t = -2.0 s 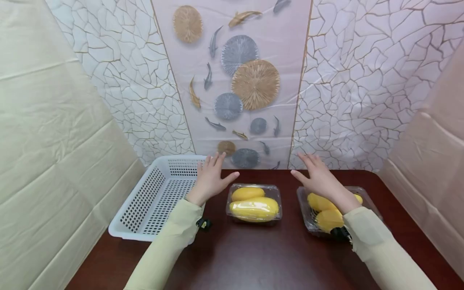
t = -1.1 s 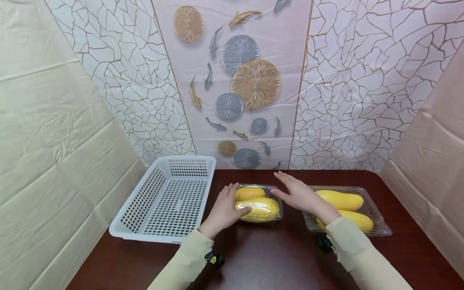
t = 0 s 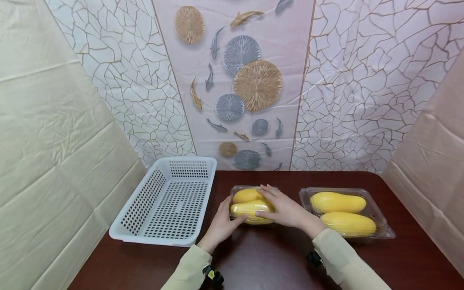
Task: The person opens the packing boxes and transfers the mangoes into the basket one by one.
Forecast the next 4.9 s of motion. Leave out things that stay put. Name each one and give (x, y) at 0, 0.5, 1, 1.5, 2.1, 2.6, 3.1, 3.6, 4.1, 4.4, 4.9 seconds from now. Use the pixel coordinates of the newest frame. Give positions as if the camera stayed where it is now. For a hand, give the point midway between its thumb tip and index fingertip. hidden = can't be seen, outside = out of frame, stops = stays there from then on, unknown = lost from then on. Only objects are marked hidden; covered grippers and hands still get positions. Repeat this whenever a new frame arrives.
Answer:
right hand: (261, 200) (258, 204) (255, 205) (253, 205) (249, 208) (248, 207) (248, 207) (246, 205) (246, 204) stops

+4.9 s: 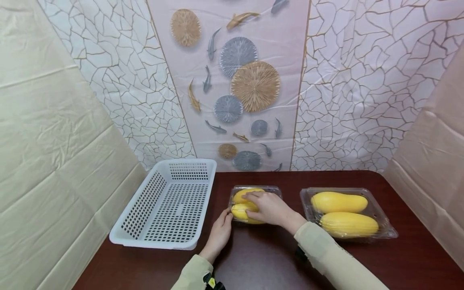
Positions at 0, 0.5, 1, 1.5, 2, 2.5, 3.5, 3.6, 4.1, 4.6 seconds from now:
right hand: (249, 203) (253, 207) (265, 205) (269, 204) stops

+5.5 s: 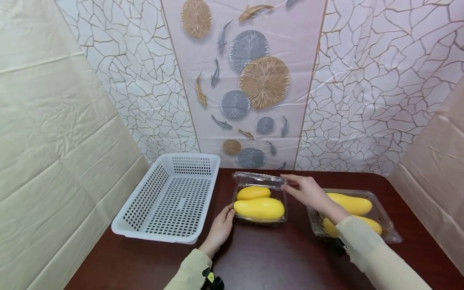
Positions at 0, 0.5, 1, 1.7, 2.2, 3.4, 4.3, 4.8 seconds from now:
right hand: (285, 180) (286, 170) (287, 170) (287, 171) (285, 175) (281, 181) (283, 188) (284, 189)

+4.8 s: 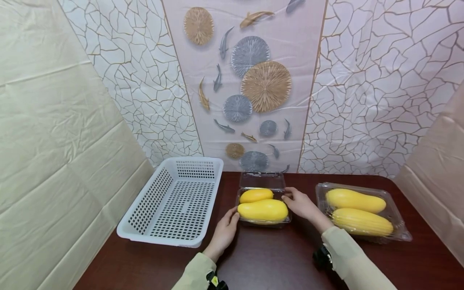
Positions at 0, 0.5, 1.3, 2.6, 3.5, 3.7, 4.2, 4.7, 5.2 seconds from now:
left hand: (243, 207) (243, 207) (243, 207) (256, 202) (281, 205) stops

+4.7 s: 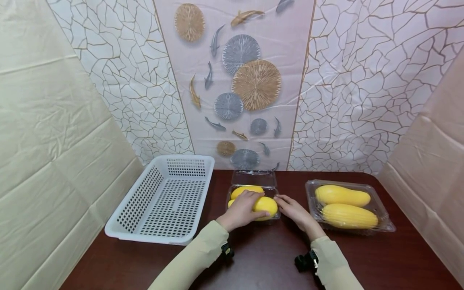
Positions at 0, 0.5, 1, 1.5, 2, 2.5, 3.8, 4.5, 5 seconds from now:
large yellow mango: (254, 207) (254, 207) (253, 207) (256, 206) (254, 205) (255, 206) (261, 201) (269, 181) (270, 171)
left hand: (271, 202) (272, 202) (271, 201) (269, 198) (267, 197) (266, 198) (274, 195) (281, 174) (280, 163)

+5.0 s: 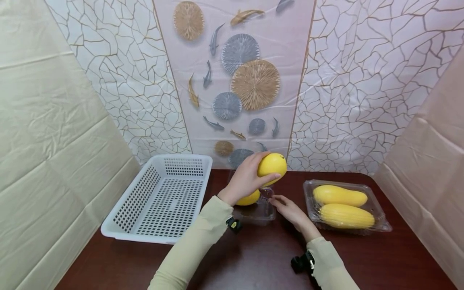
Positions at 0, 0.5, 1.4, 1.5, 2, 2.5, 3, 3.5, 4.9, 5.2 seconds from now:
large yellow mango: (268, 171) (259, 156) (199, 152) (193, 152) (174, 159) (175, 167) (173, 174) (171, 180) (164, 184) (164, 185)
left hand: (279, 163) (268, 149) (211, 142) (205, 143) (184, 149) (184, 155) (184, 163) (183, 168) (175, 173) (175, 175)

